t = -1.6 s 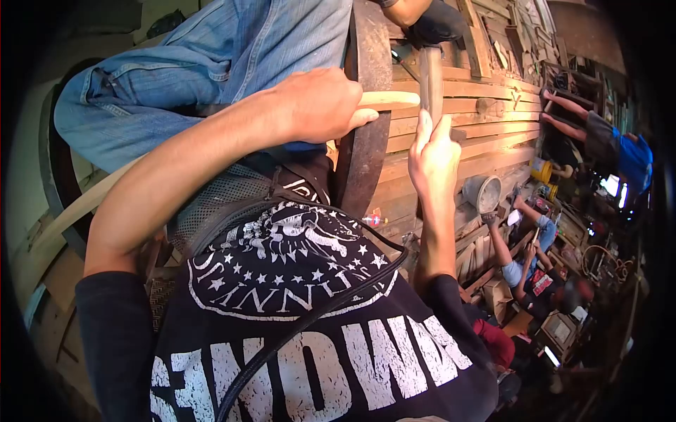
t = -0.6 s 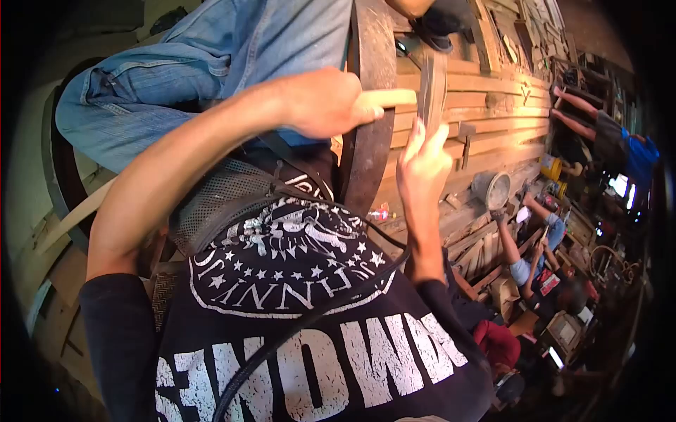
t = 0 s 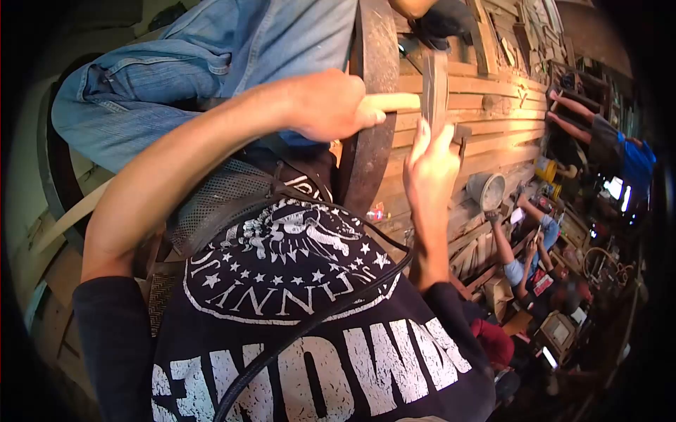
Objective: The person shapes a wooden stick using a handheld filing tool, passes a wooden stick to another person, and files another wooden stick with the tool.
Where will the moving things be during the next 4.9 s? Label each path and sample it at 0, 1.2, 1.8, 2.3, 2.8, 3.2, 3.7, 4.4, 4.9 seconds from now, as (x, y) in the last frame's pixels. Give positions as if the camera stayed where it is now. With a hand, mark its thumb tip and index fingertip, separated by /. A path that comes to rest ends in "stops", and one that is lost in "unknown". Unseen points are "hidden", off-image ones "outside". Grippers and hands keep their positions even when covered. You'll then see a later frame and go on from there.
long pale wooden stick: (103, 190) (113, 185) (140, 158) (166, 156) (74, 200) (91, 189) (112, 179) (100, 192) (108, 184)
brown handheld filing tool: (434, 118) (423, 133) (424, 133) (439, 144) (431, 116) (434, 130) (434, 118) (432, 106) (425, 139)
right hand: (419, 128)/(434, 138) (407, 133)/(421, 135) (416, 128)/(425, 139) (432, 144)/(428, 152) (418, 130)/(432, 138) (421, 136)/(432, 144) (421, 123)/(432, 133) (420, 122)/(434, 127) (410, 142)/(426, 148)

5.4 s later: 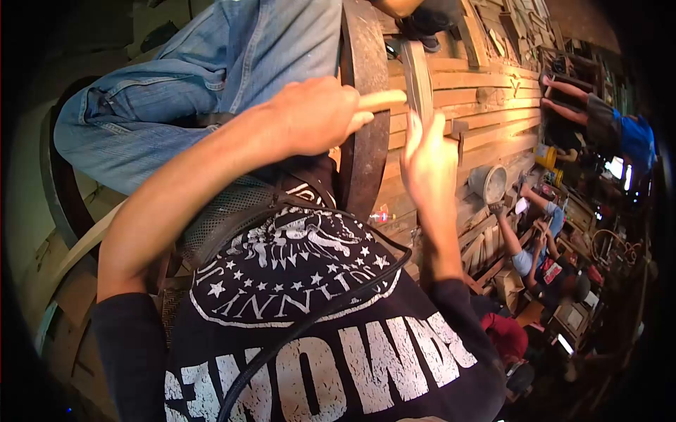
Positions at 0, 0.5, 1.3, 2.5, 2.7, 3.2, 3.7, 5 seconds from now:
long pale wooden stick: (110, 218) (124, 198) (113, 212) (375, 102) (380, 98) (378, 100) (378, 90) (382, 77)
brown handheld filing tool: (424, 111) (425, 113) (435, 114) (413, 138) (418, 103) (417, 137) (418, 95) (465, 128)
left hand: (368, 115)/(337, 109) (372, 124)/(342, 116) (370, 111)/(334, 108) (366, 120)/(345, 103) (368, 120)/(344, 103) (366, 117)/(343, 101) (364, 111)/(339, 95) (367, 97)/(341, 84)
right hand: (409, 119)/(426, 127) (410, 122)/(428, 125) (427, 114)/(437, 124) (404, 144)/(416, 147) (404, 118)/(421, 126) (404, 136)/(418, 142) (405, 102)/(420, 108) (468, 122)/(459, 127)

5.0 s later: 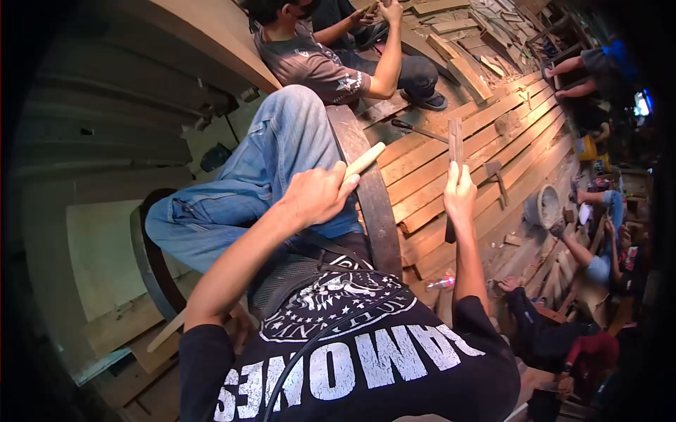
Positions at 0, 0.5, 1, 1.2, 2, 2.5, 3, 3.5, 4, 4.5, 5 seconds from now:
long pale wooden stick: (361, 162) (363, 169) (362, 168) (360, 165) (351, 158) (350, 155) (362, 165) (217, 124) (214, 24) outside outside
brown handheld filing tool: (456, 169) (402, 174) (406, 186) (393, 153) (391, 145) (403, 164) (427, 169) (428, 178) (508, 126) (553, 37) (529, 11)
left hand: (355, 180)/(338, 177) (360, 187)/(345, 178) (357, 187)/(344, 176) (355, 185)/(341, 176) (347, 177)/(333, 173) (342, 174)/(328, 171) (354, 185)/(338, 177) (396, 110)/(360, 90) (400, 212)/(385, 211) (458, 154)/(461, 131) (194, 198)/(187, 189)
right hand: (454, 163)/(453, 171) (398, 183)/(411, 182) (397, 191)/(413, 194) (388, 167)/(405, 165) (382, 155)/(397, 153) (394, 173)/(407, 169) (422, 174)/(426, 176) (423, 179)/(429, 181) (468, 146)/(486, 146) (491, 13)/(521, 35) outside

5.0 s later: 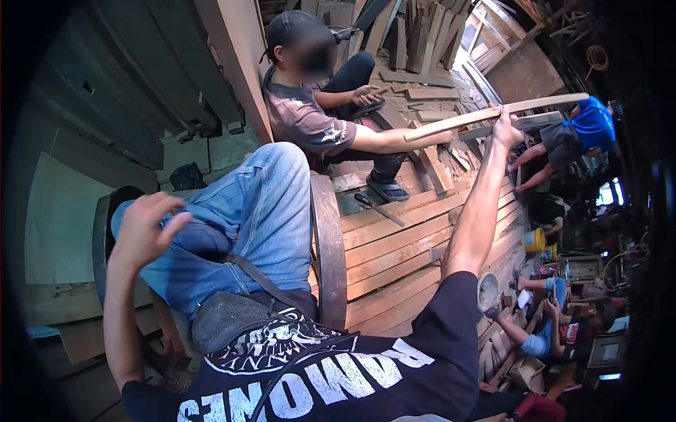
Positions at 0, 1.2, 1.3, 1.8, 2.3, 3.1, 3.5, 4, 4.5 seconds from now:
long pale wooden stick: (496, 111) (486, 101) (484, 100) (478, 91) (465, 85) (476, 98) (476, 101) (452, 76) (452, 76)
brown handheld filing tool: (510, 127) (490, 110) (487, 110) (476, 102) (463, 96) (475, 108) (464, 103) (418, 142) (317, 133)
left hand: (184, 219)/(178, 208) (106, 228)/(89, 232) (105, 230)/(89, 233) (104, 230)/(90, 232) (105, 227)/(90, 230) (115, 202)/(112, 197) (121, 199)/(120, 195) (153, 166)/(154, 161) (219, 160)/(216, 162)
right hand: (502, 105)/(506, 115) (485, 99)/(485, 110) (483, 100)/(483, 110) (473, 91)/(472, 103) (461, 85)/(459, 96) (475, 97)/(473, 108) (461, 91)/(463, 103) (407, 130)/(402, 141) (283, 127)/(290, 141)

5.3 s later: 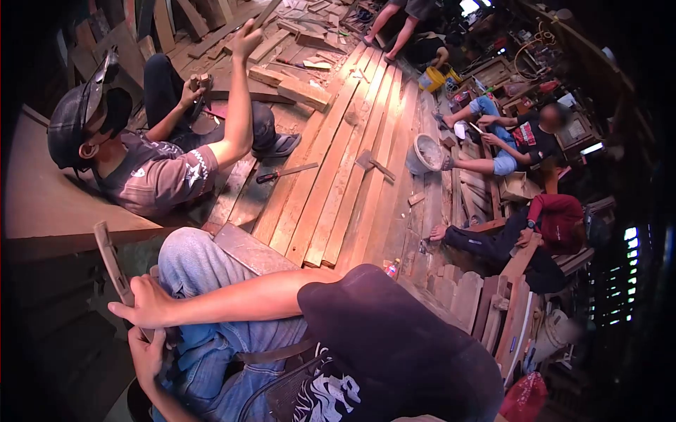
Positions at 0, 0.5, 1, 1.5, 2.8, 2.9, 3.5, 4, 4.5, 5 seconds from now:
right hand: (116, 305)/(139, 299) (127, 312)/(135, 294) stops

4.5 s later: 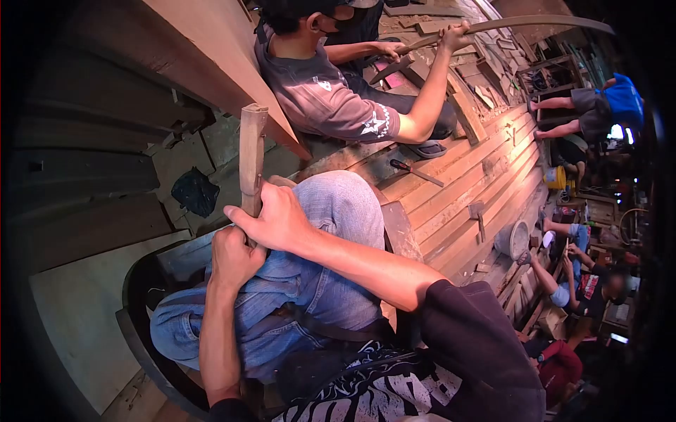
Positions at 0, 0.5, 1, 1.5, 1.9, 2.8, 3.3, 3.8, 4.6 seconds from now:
right hand: (232, 211)/(249, 200) (232, 211)/(248, 188) (232, 212)/(248, 189) (233, 211)/(250, 204) (232, 212)/(246, 186) (232, 212)/(250, 201) (232, 213)/(249, 187) (232, 212)/(250, 195) (232, 211)/(250, 200)

